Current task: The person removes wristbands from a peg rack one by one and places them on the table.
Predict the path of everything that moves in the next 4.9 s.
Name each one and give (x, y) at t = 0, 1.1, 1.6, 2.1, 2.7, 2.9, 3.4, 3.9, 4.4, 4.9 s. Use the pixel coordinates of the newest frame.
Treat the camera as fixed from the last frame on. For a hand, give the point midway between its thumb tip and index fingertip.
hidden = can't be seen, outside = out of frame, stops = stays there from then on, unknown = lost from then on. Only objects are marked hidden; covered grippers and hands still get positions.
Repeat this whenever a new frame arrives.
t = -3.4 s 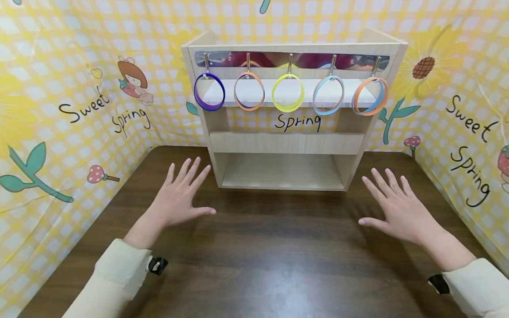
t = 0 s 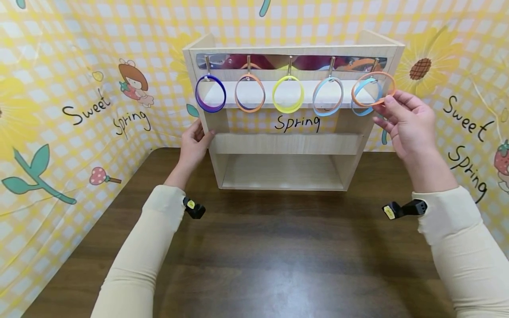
orange wristband: (373, 89) (293, 164) (266, 189) (248, 207) (236, 216) (233, 218) (234, 215) stops
right hand: (375, 96) (298, 165) (269, 189) (251, 204) (239, 210) (235, 212) (235, 210) (236, 208) (236, 207) (248, 197)

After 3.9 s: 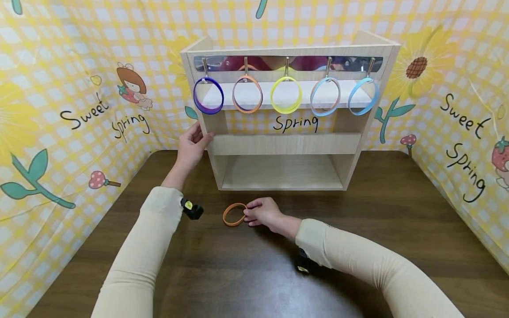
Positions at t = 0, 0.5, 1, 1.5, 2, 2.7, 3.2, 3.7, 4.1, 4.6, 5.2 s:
light blue wristband: (363, 96) (363, 96) (363, 96) (363, 96) (363, 96) (363, 96) (366, 95) (375, 88) (382, 84) (352, 112) (302, 157)
right hand: (236, 209) (236, 209) (248, 198) (276, 172) (317, 141) (353, 114) (357, 108) (369, 101) (375, 98) (351, 123) (305, 159)

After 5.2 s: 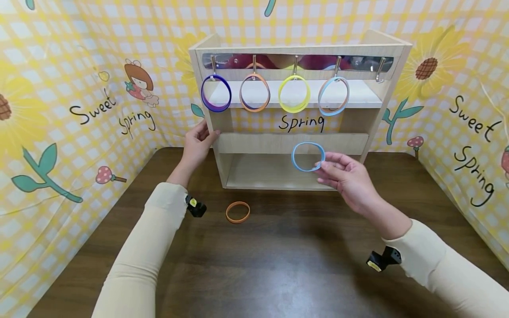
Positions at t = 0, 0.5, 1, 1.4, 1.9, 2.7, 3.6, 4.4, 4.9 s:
light blue wristband: (309, 156) (287, 182) (272, 196) (267, 203) (266, 209) stops
right hand: (312, 159) (289, 181) (275, 196) (271, 202) (269, 207) (265, 208) (267, 208) (283, 177) (303, 147)

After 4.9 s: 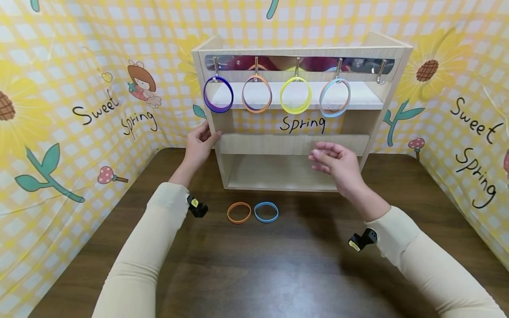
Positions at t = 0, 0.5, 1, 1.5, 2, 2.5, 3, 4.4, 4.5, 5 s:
light blue wristband: (335, 98) (335, 98) (335, 98) (335, 98) (336, 97) (337, 94) (327, 104) (301, 176) (299, 179) (298, 197)
right hand: (305, 148) (320, 129) (328, 118) (333, 111) (334, 109) (336, 104) (329, 112) (303, 175) (301, 179) (299, 197)

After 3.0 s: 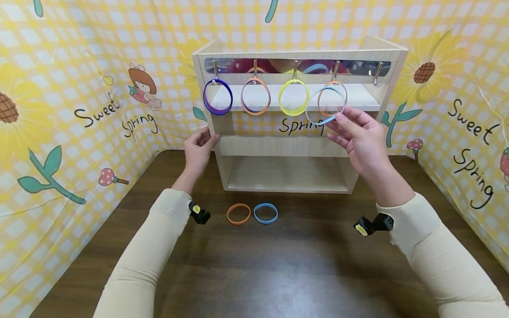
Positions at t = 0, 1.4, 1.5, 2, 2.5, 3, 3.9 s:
light blue wristband: (325, 106) (299, 177) (298, 180) (297, 198) (295, 206) (292, 212) (293, 213)
right hand: (327, 113) (302, 176) (300, 180) (298, 198) (297, 205) (293, 210) (292, 211)

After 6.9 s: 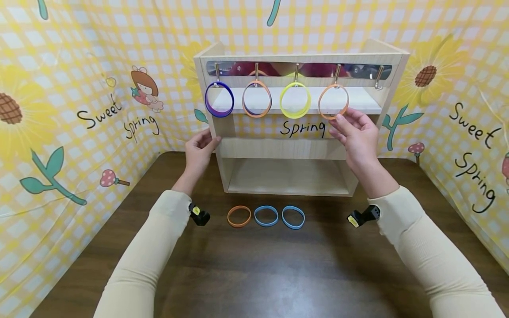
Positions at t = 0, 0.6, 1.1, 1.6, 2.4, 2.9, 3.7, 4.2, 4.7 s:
orange wristband: (333, 102) (335, 97) (340, 96) (338, 114) (333, 154) (328, 171) (322, 200) (321, 210) (320, 217)
right hand: (329, 113) (331, 108) (337, 107) (337, 122) (334, 159) (329, 174) (323, 202) (322, 209) (322, 215)

